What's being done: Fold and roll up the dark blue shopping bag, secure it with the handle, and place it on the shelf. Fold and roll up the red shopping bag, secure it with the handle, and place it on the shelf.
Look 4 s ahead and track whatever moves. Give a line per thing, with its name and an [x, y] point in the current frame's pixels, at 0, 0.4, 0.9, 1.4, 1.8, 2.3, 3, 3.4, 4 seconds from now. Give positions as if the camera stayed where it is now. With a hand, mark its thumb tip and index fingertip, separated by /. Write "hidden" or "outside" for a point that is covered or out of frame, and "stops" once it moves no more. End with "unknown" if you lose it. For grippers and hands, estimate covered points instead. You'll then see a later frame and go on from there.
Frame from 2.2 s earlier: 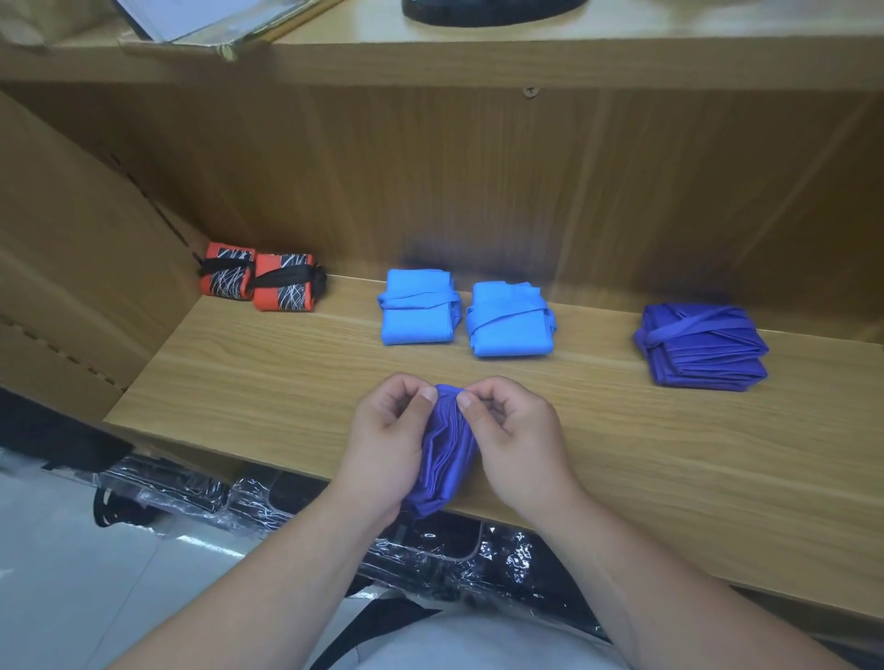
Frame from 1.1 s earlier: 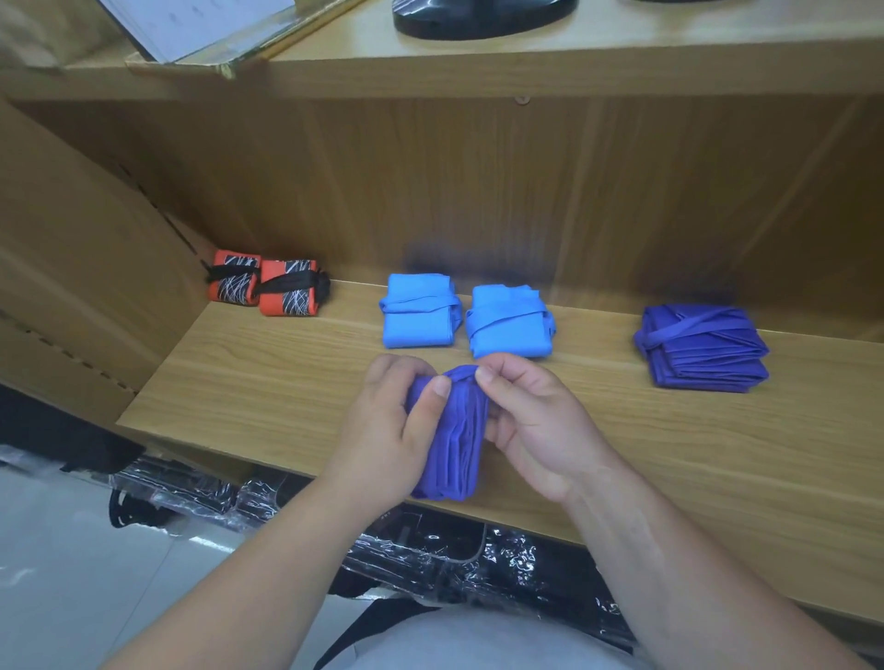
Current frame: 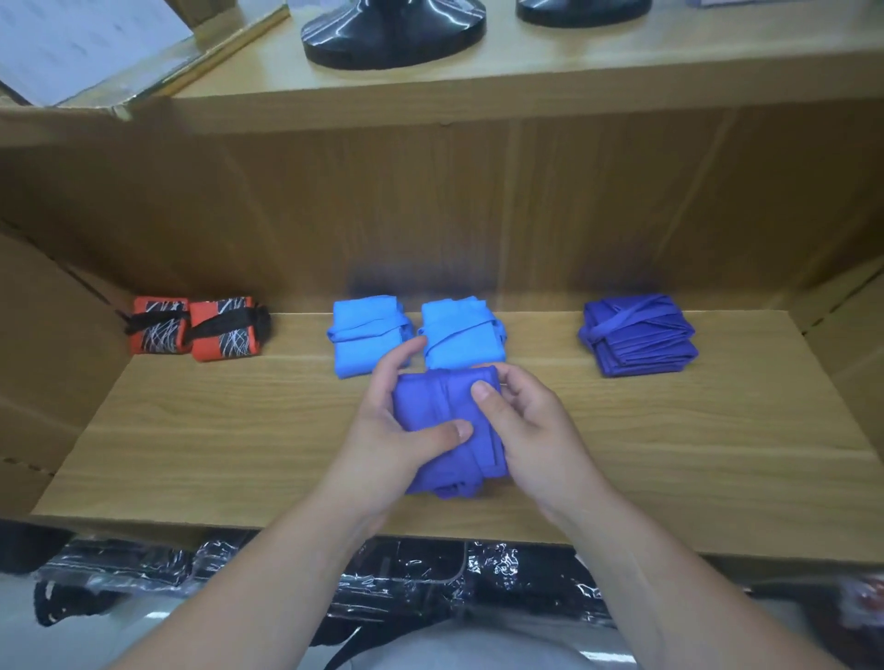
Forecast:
dark blue shopping bag: [450, 428] [472, 401] [655, 433] [762, 362] [743, 341] [714, 331] [728, 337] stops
left hand: [468, 430]/[433, 343] [460, 406]/[444, 351] [629, 417]/[602, 389] [665, 341]/[637, 304] [641, 356]/[630, 338] [642, 353]/[631, 335] outside outside outside
right hand: [477, 386]/[463, 384] [474, 444]/[489, 428] [703, 425]/[720, 412] [796, 352]/[813, 346] [762, 359]/[770, 323] [731, 345]/[730, 311] outside outside outside

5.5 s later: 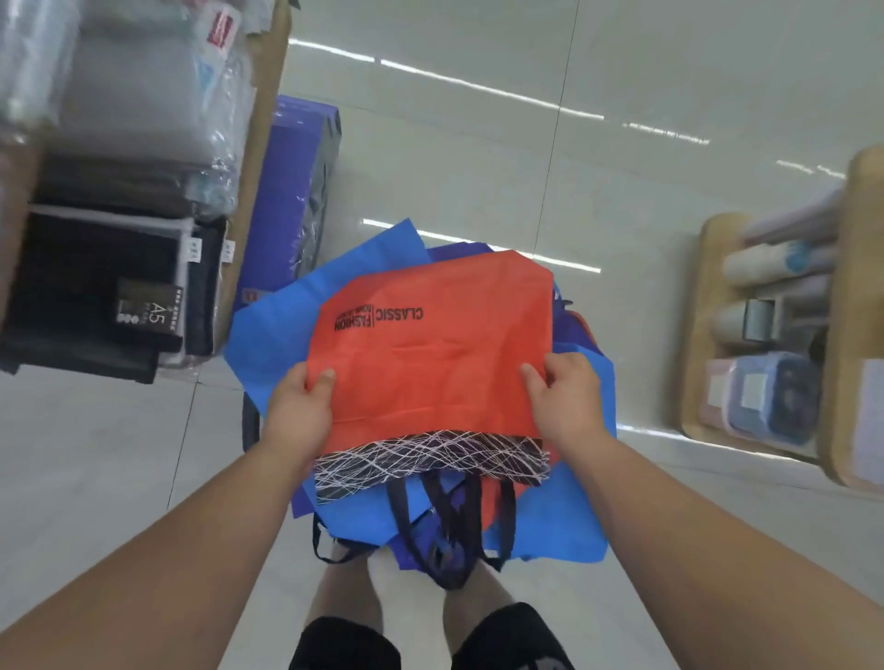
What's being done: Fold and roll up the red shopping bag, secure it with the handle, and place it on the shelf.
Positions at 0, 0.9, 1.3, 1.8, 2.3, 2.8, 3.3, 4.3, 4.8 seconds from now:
red shopping bag with black handles: [432, 370] [452, 382] [274, 394] outside outside outside hidden hidden hidden
right hand: [524, 366]/[537, 393] [780, 593]/[728, 493] unknown

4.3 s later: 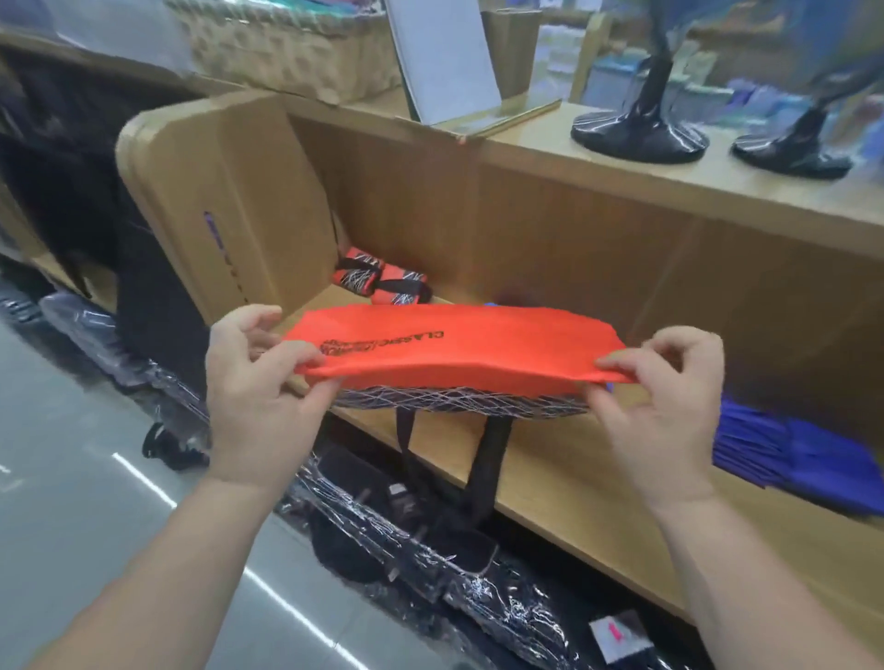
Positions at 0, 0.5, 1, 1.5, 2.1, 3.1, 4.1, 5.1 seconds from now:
red shopping bag with black handles: [456, 354] [465, 332] [434, 371] [415, 409] [415, 398] [422, 418] [411, 402] [412, 405]
left hand: [331, 366]/[318, 363] [369, 297]/[370, 286] [331, 383]/[339, 365] [331, 420]/[350, 398] [345, 365]/[348, 375] [366, 377]/[350, 360] [366, 366]/[357, 339] [367, 380]/[361, 355]
right hand: [593, 376]/[603, 359] [578, 316]/[570, 308] [528, 421]/[524, 407] [477, 489]/[487, 445] [492, 439]/[496, 456] [506, 439]/[514, 436] [370, 443]/[392, 398] [419, 457]/[467, 416]

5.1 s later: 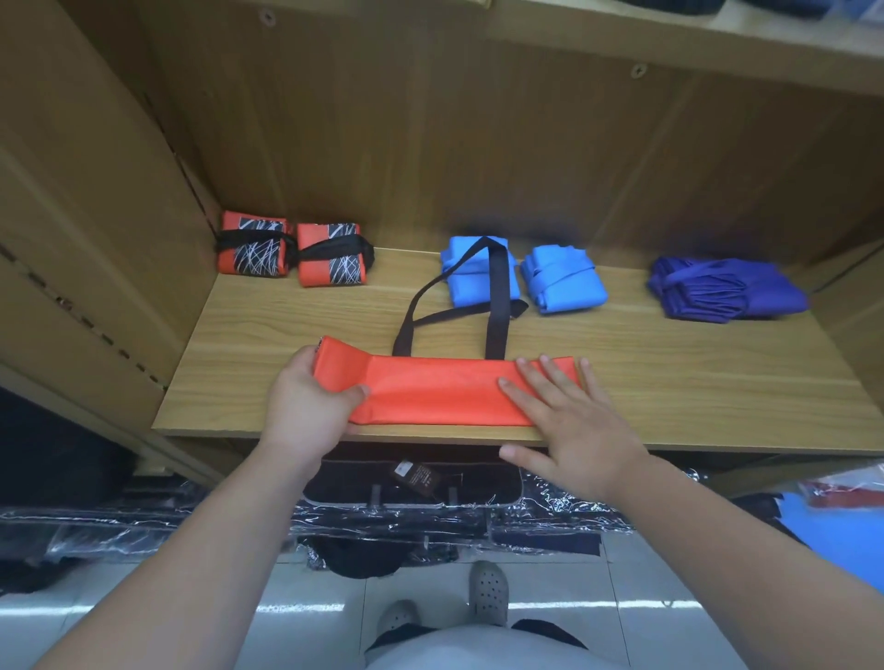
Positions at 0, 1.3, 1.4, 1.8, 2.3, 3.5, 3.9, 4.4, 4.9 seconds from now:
red shopping bag with black handles: [446, 390] [490, 356] [515, 358] [509, 365] [505, 359] [528, 397] [516, 398] [511, 391] [518, 391]
left hand: [366, 384]/[347, 358] [447, 335]/[459, 285] [495, 348]/[495, 308] [543, 392]/[517, 345] [552, 399]/[529, 357] [498, 378]/[504, 383] [496, 364]/[495, 377] [507, 369]/[485, 365] [519, 367]/[476, 347]
right hand: [502, 445]/[502, 374] [550, 381]/[526, 368] [564, 375]/[533, 344] [567, 366]/[543, 331] [557, 382]/[534, 368] [540, 372]/[520, 353] [516, 371]/[515, 368] [511, 364]/[499, 351] [521, 378]/[525, 365]

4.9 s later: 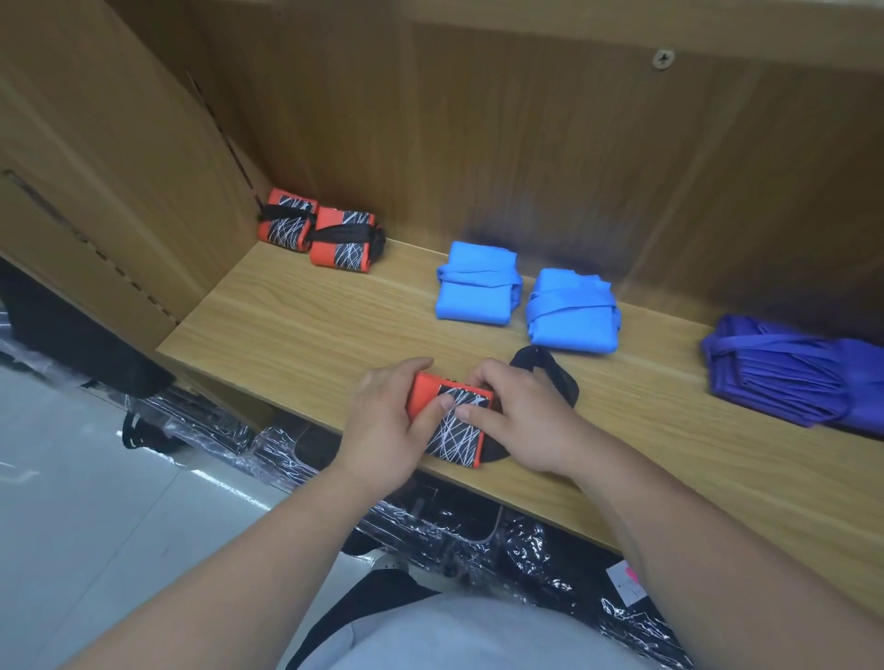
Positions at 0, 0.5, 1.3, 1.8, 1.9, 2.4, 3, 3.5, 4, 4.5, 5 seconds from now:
red shopping bag with black handles: [450, 419] [442, 406] [393, 383] [402, 311] [391, 286] [443, 386] [425, 357] [461, 398] [470, 392] [466, 395] [460, 393]
left hand: [451, 393]/[430, 360] [458, 374]/[447, 379] [402, 349]/[395, 354] [400, 277]/[395, 281] [387, 248]/[387, 252] [454, 356]/[445, 349] [433, 326]/[416, 329] [452, 378]/[452, 358] [490, 392]/[485, 403] [462, 390]/[457, 408] [463, 385]/[458, 414]
right hand: [455, 406]/[471, 394] [473, 457]/[482, 390] [593, 364]/[550, 379] [517, 436]/[517, 392] [495, 480]/[526, 420] [755, 271]/[553, 293] [582, 336]/[527, 424] [540, 335]/[491, 427] [491, 393]/[498, 389] [512, 390]/[500, 398] [507, 376]/[488, 385]

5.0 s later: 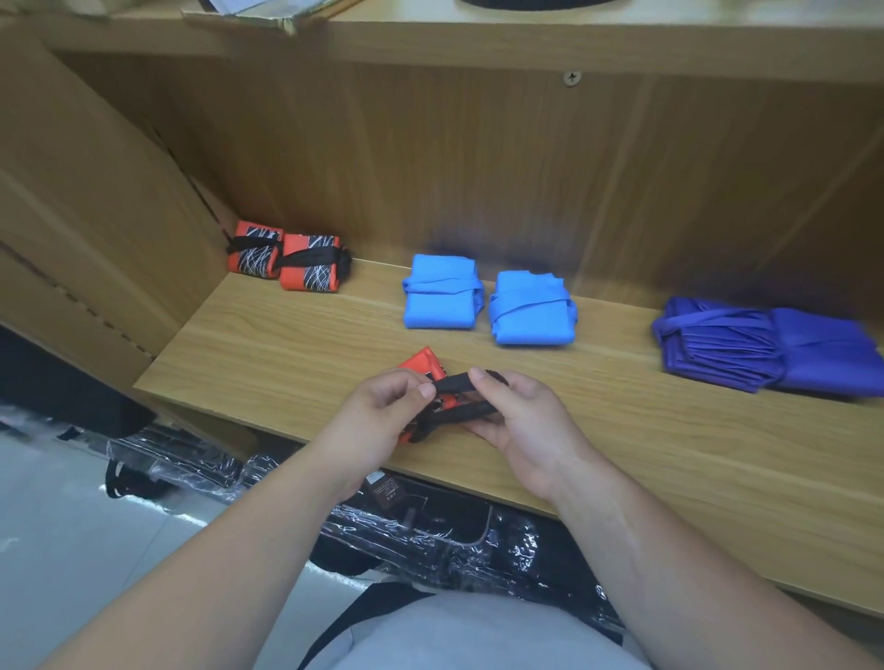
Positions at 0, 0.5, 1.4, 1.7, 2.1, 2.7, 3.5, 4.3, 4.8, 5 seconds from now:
red shopping bag with black handles: [430, 394] [415, 395] [423, 389] [433, 393] [434, 398] [423, 393] [444, 383] [435, 392] [460, 387] [440, 383]
left hand: [431, 386]/[429, 414] [382, 378]/[399, 394] [406, 369]/[413, 349] [411, 368]/[423, 357] [418, 368]/[433, 362] [410, 341]/[430, 350] [427, 342]/[448, 344] [414, 346]/[440, 357] [465, 353]/[460, 330] [439, 343]/[435, 325]
right hand: [471, 373]/[456, 385] [423, 371]/[432, 387] [435, 338]/[438, 348] [448, 358]/[437, 358] [445, 355]/[435, 362] [449, 343]/[449, 367] [462, 330]/[458, 358] [444, 333]/[447, 364] [471, 320]/[454, 342] [447, 343]/[463, 346]

